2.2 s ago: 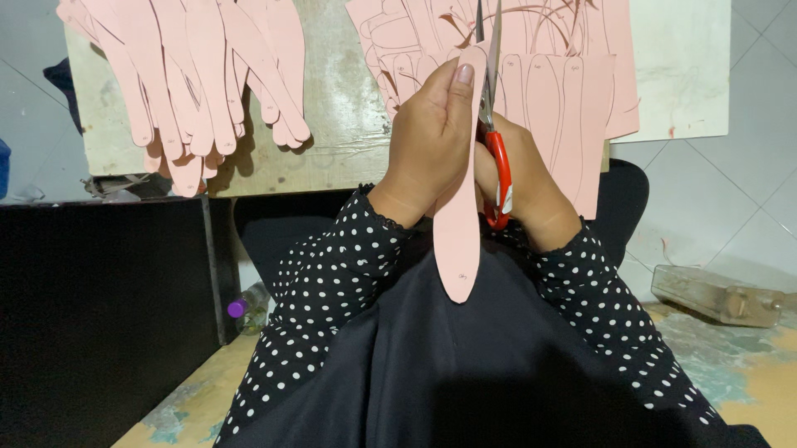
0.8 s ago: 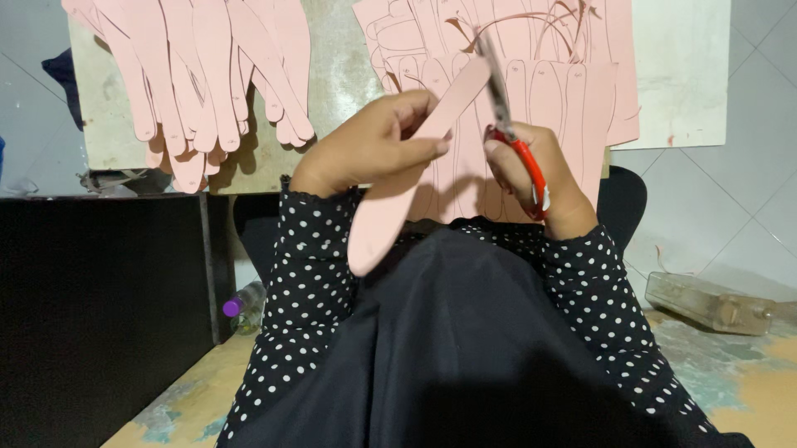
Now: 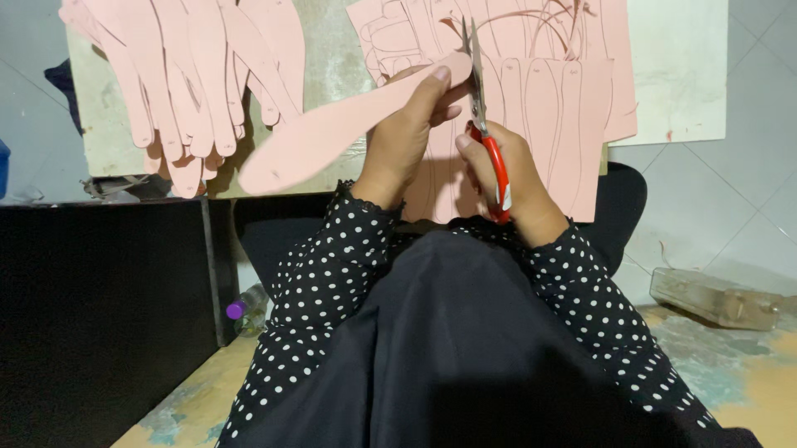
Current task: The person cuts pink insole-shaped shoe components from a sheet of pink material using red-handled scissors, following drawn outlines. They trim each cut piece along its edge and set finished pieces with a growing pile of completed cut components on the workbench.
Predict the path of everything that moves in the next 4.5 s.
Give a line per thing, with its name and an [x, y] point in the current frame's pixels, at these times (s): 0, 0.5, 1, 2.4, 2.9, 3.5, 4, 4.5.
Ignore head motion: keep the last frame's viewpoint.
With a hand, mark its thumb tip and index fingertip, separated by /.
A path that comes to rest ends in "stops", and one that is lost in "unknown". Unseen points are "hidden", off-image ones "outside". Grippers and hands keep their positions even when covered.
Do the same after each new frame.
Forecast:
red-handled scissors: [481, 124] [481, 128] [488, 121] [553, 111] [600, 94] [608, 56] [691, 47] [485, 124]
pink insole-shaped cut piece: [355, 122] [352, 113] [359, 102] [243, 50] stops
pink sheet with drawn outlines: [513, 124] [513, 124] [513, 124] [496, 137] [549, 82] outside outside outside
left hand: [441, 74]/[457, 65] [444, 81]/[461, 76] [450, 77]/[460, 73] [422, 157]/[393, 130] [411, 100]/[407, 87] outside [470, 49]/[470, 2] [422, 8]/[424, 4]
right hand: [463, 140]/[466, 154] [461, 145]/[462, 153] [473, 134]/[472, 162] [530, 104]/[520, 122] [569, 100]/[554, 112] [547, 50]/[553, 59] [598, 29]/[608, 19] [444, 144]/[456, 124]

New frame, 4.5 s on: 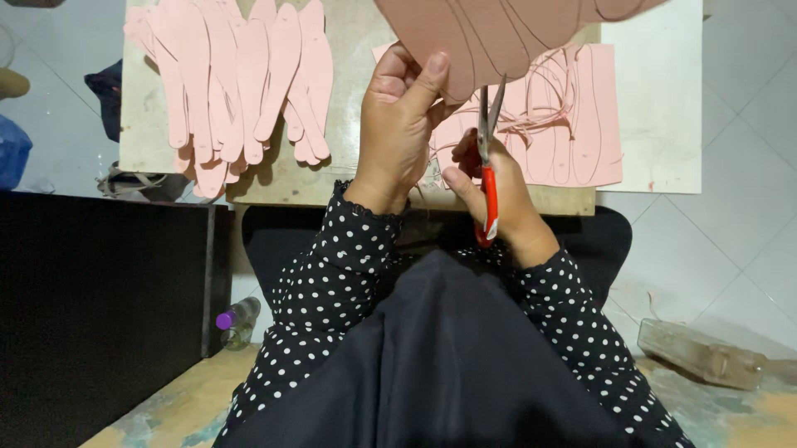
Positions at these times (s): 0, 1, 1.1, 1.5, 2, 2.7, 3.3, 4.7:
red-handled scissors: [486, 159] [496, 154] [496, 154] [496, 151] [483, 159] [487, 158] [490, 158] [455, 147]
pink sheet with drawn outlines: [511, 25] [505, 49] [505, 49] [499, 47] [501, 41] [553, 15] [592, 13] [549, 52]
left hand: [438, 56]/[441, 53] [468, 78]/[460, 84] [467, 78]/[460, 83] [465, 79]/[460, 90] [438, 68]/[443, 73] [442, 47]/[444, 52] [448, 50]/[450, 44] [447, 62]/[433, 69]
right hand: [448, 173]/[459, 157] [462, 168]/[472, 159] [462, 167]/[473, 160] [477, 155]/[470, 168] [457, 165]/[471, 178] [468, 163]/[465, 185] [472, 162]/[468, 192] [459, 158]/[427, 190]

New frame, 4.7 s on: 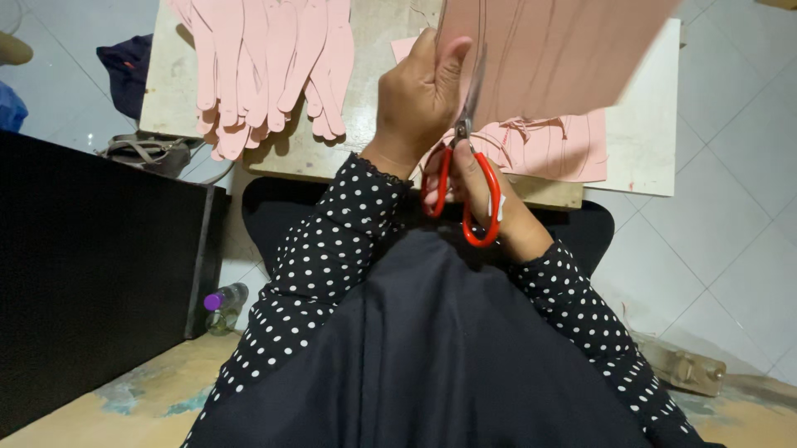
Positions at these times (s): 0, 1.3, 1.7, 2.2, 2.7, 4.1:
red-handled scissors: [462, 132] [469, 145] [468, 144] [473, 144] [454, 146] [467, 150]
pink sheet with drawn outlines: [554, 44] [559, 63] [557, 66] [576, 62] [558, 61] [561, 79]
left hand: [465, 48]/[449, 57] [448, 61]/[455, 68] [446, 59]/[456, 71] [446, 64]/[455, 82] [418, 33]/[421, 47] [442, 59]/[450, 79]
right hand: [465, 141]/[432, 171] [450, 162]/[437, 170] [454, 161]/[448, 183] [456, 157]/[447, 173] [445, 158]/[441, 164] [450, 156]/[443, 177]

